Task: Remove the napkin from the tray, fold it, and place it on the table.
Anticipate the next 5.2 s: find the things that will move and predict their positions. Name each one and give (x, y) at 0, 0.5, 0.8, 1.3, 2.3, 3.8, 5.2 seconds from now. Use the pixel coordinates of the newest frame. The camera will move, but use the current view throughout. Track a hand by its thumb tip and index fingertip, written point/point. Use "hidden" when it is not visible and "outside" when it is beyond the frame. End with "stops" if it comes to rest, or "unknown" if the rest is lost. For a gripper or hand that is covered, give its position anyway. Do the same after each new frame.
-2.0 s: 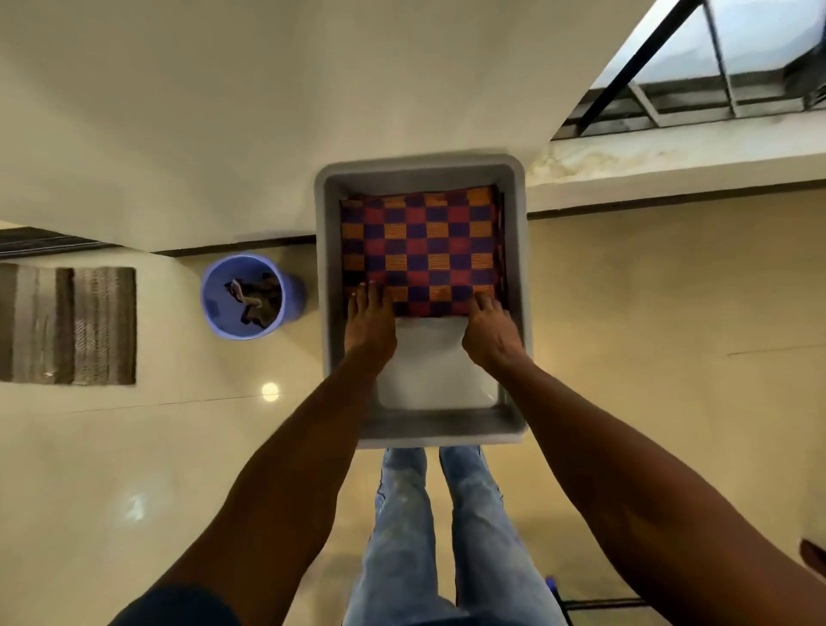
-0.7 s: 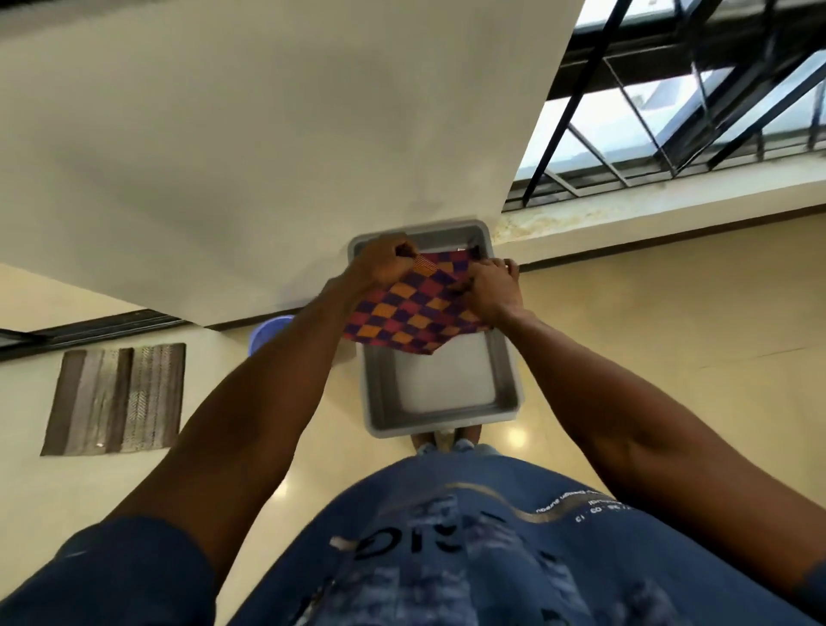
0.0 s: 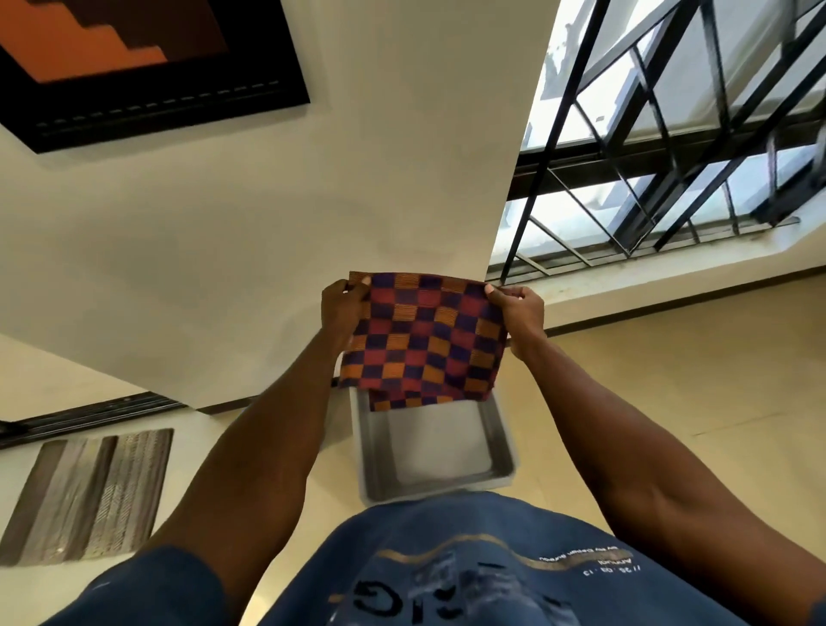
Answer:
purple, red and orange checkered napkin: (422, 336) (426, 341) (443, 336) (444, 334) (416, 315) (426, 322) (413, 295)
left hand: (369, 279)/(368, 292) (386, 322)/(396, 323) (428, 316)/(429, 316) (431, 319)/(441, 308) (371, 272)/(369, 261) (398, 322)/(396, 301) (404, 296)/(401, 290)
right hand: (488, 287)/(497, 293) (463, 332)/(455, 321) (444, 330)/(439, 329) (444, 328)/(432, 334) (442, 322)/(445, 309) (457, 314)/(463, 291) (433, 309)/(436, 293)

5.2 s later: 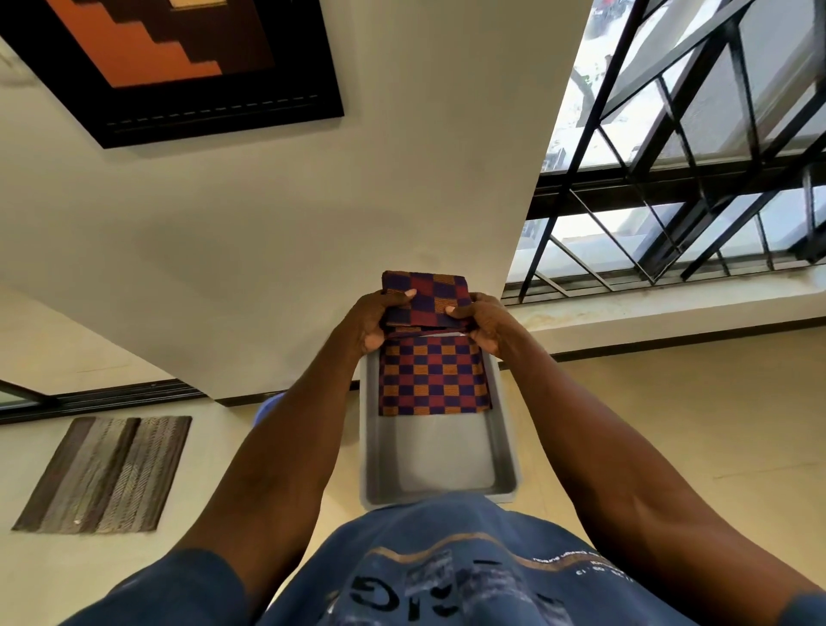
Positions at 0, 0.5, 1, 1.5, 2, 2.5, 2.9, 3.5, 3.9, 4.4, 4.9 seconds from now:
purple, red and orange checkered napkin: (426, 301) (425, 320) (491, 352) (695, 409) outside outside outside outside outside outside outside
left hand: (417, 301)/(416, 295) (396, 301)/(406, 309) (470, 316)/(475, 333) (692, 395)/(693, 394) outside outside outside outside outside outside outside
right hand: (445, 316)/(449, 302) (447, 325)/(447, 317) (532, 330)/(522, 336) (760, 384)/(727, 395) outside outside outside outside outside outside outside

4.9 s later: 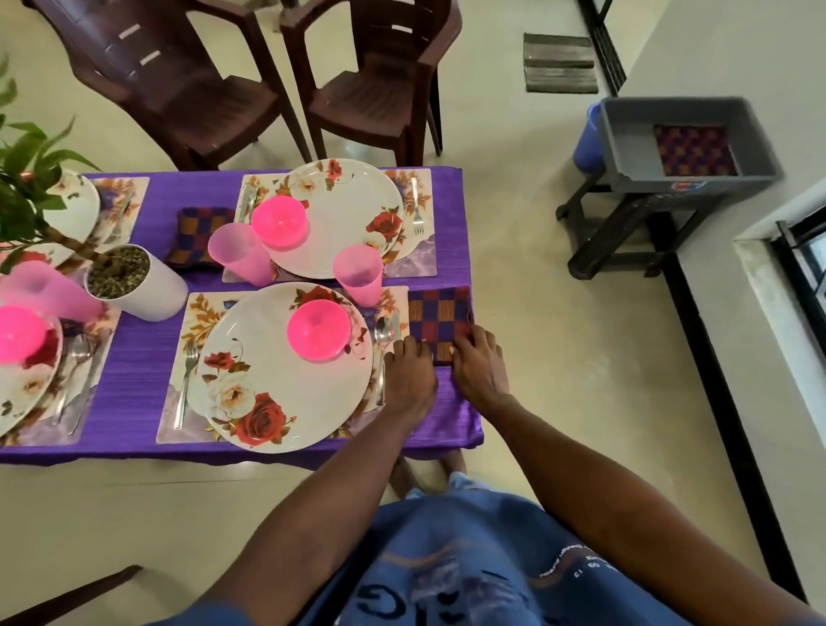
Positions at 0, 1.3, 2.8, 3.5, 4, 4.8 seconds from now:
left hand: (433, 364)/(427, 348) (426, 359)/(424, 342) (622, 182)/(620, 186) (668, 105)/(662, 112) (662, 107)/(661, 112) (673, 132)/(666, 135)
right hand: (454, 350)/(454, 337) (454, 355)/(454, 328) (698, 193)/(685, 195) (712, 128)/(702, 134) (690, 133)/(687, 142) (682, 168)/(677, 175)

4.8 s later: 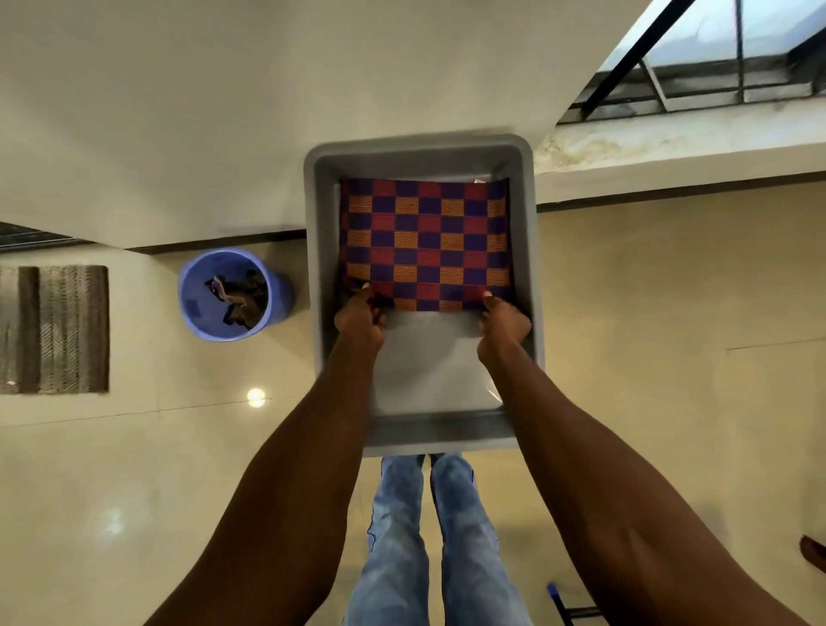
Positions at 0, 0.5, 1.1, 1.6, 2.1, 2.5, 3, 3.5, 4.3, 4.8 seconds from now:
purple, red and orange checkered napkin: (425, 245) (420, 278) (453, 402) (472, 380) (476, 372) (483, 354) (439, 235) (445, 249) (443, 272) (457, 260)
left hand: (376, 289)/(372, 294) (336, 289)/(333, 288) (406, 333)/(422, 348) (447, 331)/(461, 336) (445, 343)/(482, 320) (486, 301)/(481, 262) (305, 111)/(332, 71) (390, 281)/(385, 197) (357, 277)/(353, 212) (356, 199)/(362, 203)
right hand: (479, 297)/(485, 301) (508, 314)/(513, 310) (502, 329)/(491, 319) (484, 331)/(460, 335) (482, 352)/(473, 329) (536, 243)/(523, 177) (515, 277)/(498, 220) (510, 283)/(512, 228) (545, 272)/(543, 241) (574, 184)/(548, 219)

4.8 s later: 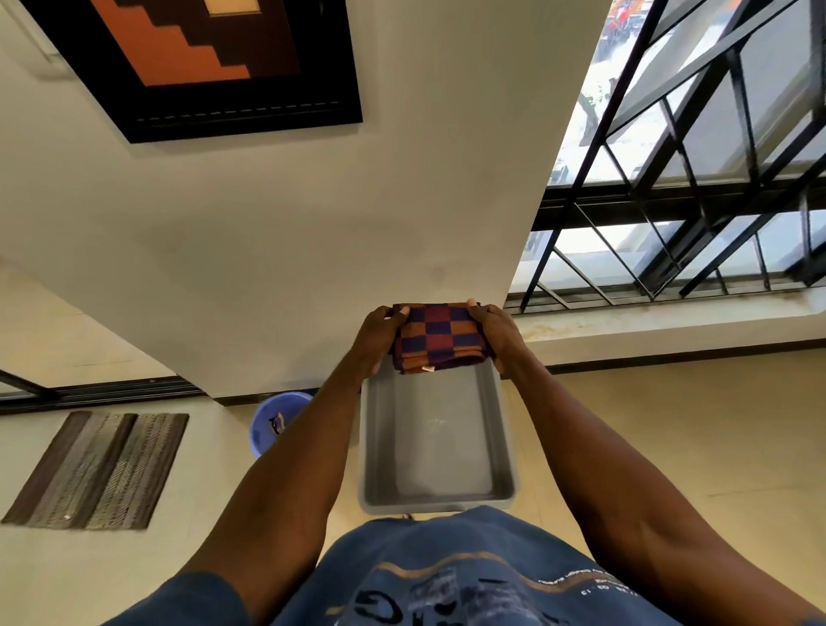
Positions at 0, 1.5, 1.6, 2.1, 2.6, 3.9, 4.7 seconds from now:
purple, red and orange checkered napkin: (440, 337) outside outside outside outside hidden hidden
left hand: (407, 309)/(407, 315) outside outside outside outside unknown
right hand: (467, 302)/(466, 316) outside outside outside outside unknown

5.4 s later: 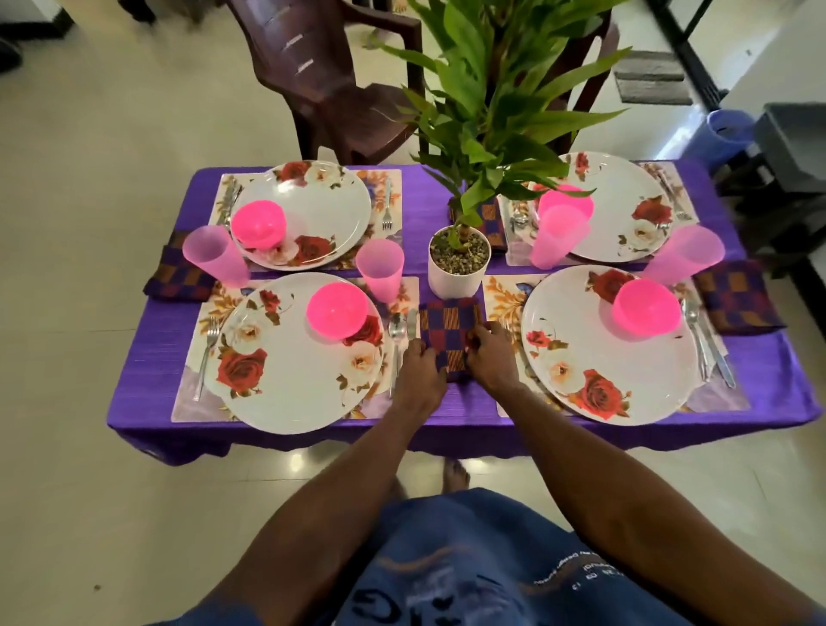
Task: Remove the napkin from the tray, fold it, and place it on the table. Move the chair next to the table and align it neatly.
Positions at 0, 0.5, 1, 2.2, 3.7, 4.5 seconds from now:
left hand: (441, 368)/(435, 353) (437, 369)/(438, 339) (437, 372)/(439, 338) (267, 407)/(271, 415) (11, 316)/(26, 308) (56, 115)/(74, 113)
right hand: (470, 349)/(471, 337) (463, 367)/(463, 341) (467, 368)/(466, 334) (290, 391)/(297, 383) (59, 323)/(78, 317) (94, 132)/(109, 132)

